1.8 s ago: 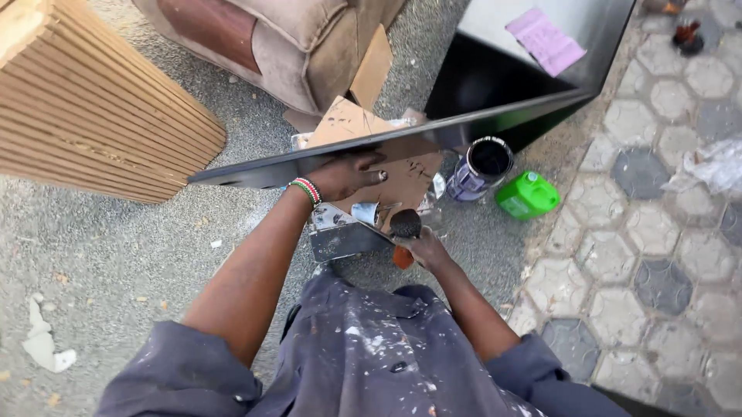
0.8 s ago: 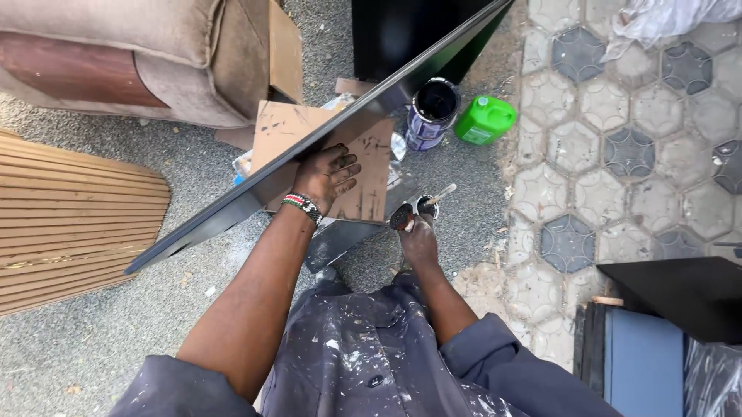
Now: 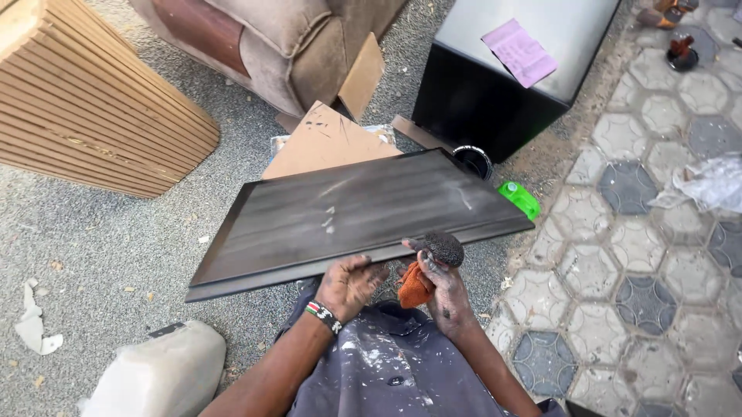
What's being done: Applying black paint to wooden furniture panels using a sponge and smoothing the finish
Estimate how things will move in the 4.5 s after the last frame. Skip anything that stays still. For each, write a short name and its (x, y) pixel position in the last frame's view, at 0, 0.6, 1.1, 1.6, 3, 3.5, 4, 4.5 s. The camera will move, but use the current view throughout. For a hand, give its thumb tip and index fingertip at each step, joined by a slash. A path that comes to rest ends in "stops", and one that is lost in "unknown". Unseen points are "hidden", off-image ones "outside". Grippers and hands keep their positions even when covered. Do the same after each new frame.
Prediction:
black wooden panel: (354, 220) (367, 214) (350, 203) (337, 194) (342, 118) (306, 96) (293, 69) (308, 63)
paint sponge with orange cloth: (431, 262) (446, 239) (416, 249) (420, 233) (381, 172) (337, 49) (330, 22) (340, 8)
left hand: (368, 259)/(367, 258) (400, 252)/(399, 251) (371, 253)/(370, 252) (332, 233)/(334, 230) (304, 81)/(322, 110) (281, 41)/(307, 79) (280, 1)/(298, 33) (322, 115)/(331, 110)
right hand: (412, 250)/(416, 245) (435, 232)/(429, 222) (410, 239)/(401, 234) (412, 217)/(409, 208) (369, 181)/(369, 168) (318, 47)/(338, 50) (308, 23)/(332, 25) (324, 10)/(338, 8)

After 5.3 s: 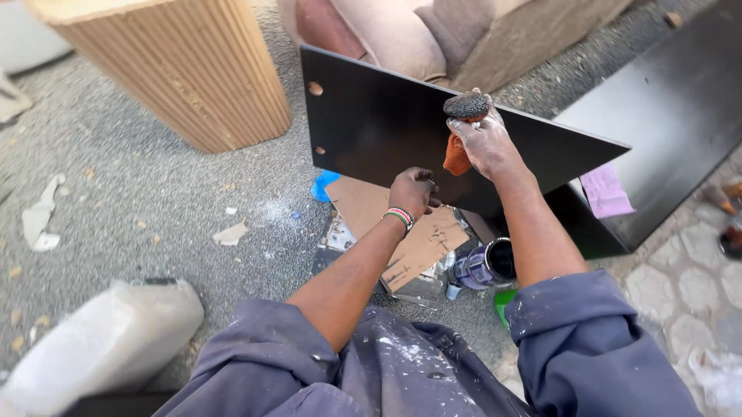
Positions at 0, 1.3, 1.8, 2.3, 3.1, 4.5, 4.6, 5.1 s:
black wooden panel: (435, 137) (436, 143) (436, 151) (431, 169) (435, 167) (460, 198) (467, 194) (420, 206)
paint sponge with orange cloth: (464, 123) (453, 135) (460, 156) (477, 214) (473, 229) (549, 278) (558, 276) (569, 197)
left hand: (433, 183)/(434, 177) (411, 171)/(418, 163) (433, 132)/(430, 119) (432, 147)/(427, 147) (432, 146)/(431, 144) (521, 214)/(514, 182) (531, 210)/(524, 181) (513, 170)/(477, 160)
right hand: (449, 120)/(456, 103) (449, 147)/(443, 129) (445, 158)/(455, 137) (461, 194)/(462, 198) (466, 212)/(456, 207) (554, 285)/(563, 278) (565, 285)/(573, 280) (579, 204)/(578, 197)

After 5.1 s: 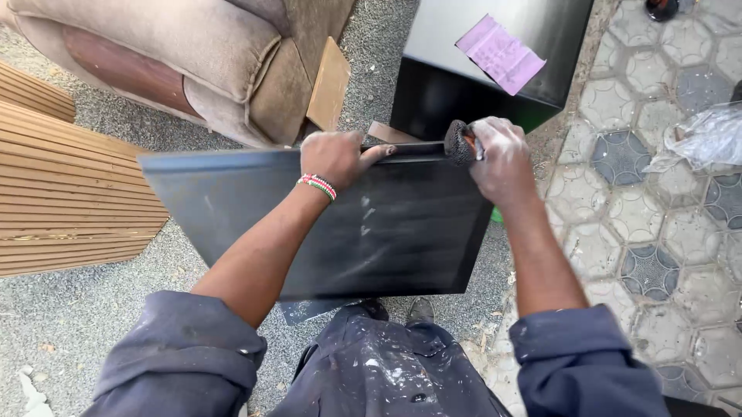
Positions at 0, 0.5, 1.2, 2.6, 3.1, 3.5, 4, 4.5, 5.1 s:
paint sponge with orange cloth: (461, 142) (410, 259) (402, 242) (465, 144) (444, 193) (418, 254) (350, 363) (305, 355) (231, 290)
purple-backed sandpaper sheet: (500, 54) (500, 54) (500, 54) (501, 41) (495, 164) (453, 247) (401, 318) (406, 294) (354, 271)
left hand: (388, 152)/(351, 157) (342, 138)/(323, 145) (396, 264)/(404, 271) (472, 132)/(471, 149) (454, 187)/(449, 185) (432, 248)/(424, 245) (366, 357)/(361, 346) (319, 340)/(313, 334) (246, 280)/(251, 292)
right hand: (476, 143)/(470, 137) (418, 272)/(420, 248) (400, 254)/(418, 241) (506, 115)/(499, 100) (487, 156)/(484, 145) (459, 225)/(463, 211) (425, 294)/(411, 295) (383, 276)/(391, 274) (372, 274)/(372, 267)

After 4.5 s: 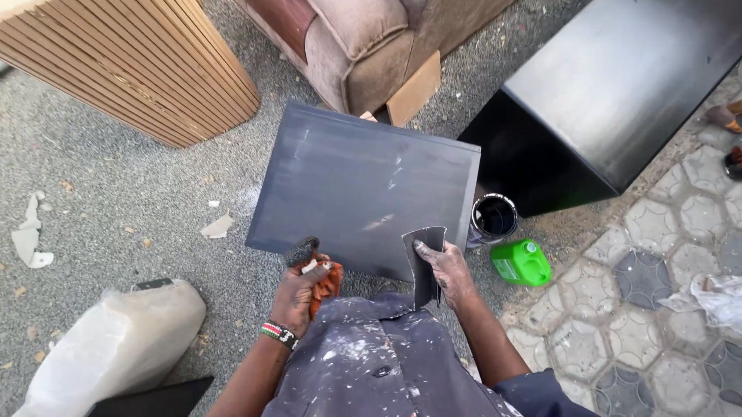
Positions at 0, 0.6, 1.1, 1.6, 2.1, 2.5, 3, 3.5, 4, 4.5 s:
paint sponge with orange cloth: (314, 269) (273, 190) (365, 150) (361, 160) (363, 166) stops
purple-backed sandpaper sheet: (424, 264) (377, 214) (363, 167) (394, 145) (406, 132) (403, 151) (400, 149) (390, 147) (393, 143) (387, 137)
left hand: (333, 263)/(329, 256) (290, 188)/(288, 201) (370, 155)/(360, 156) (368, 165)/(359, 159) (372, 178)/(356, 160) (376, 178)/(355, 161) stops
right hand: (408, 242)/(414, 246) (392, 244)/(393, 239) (349, 211)/(356, 202) (367, 190)/(388, 181) (400, 182)/(402, 178) (387, 194)/(427, 202) (391, 189)/(425, 197) (395, 195)/(402, 211) (392, 186)/(402, 202) (387, 192)/(388, 201)

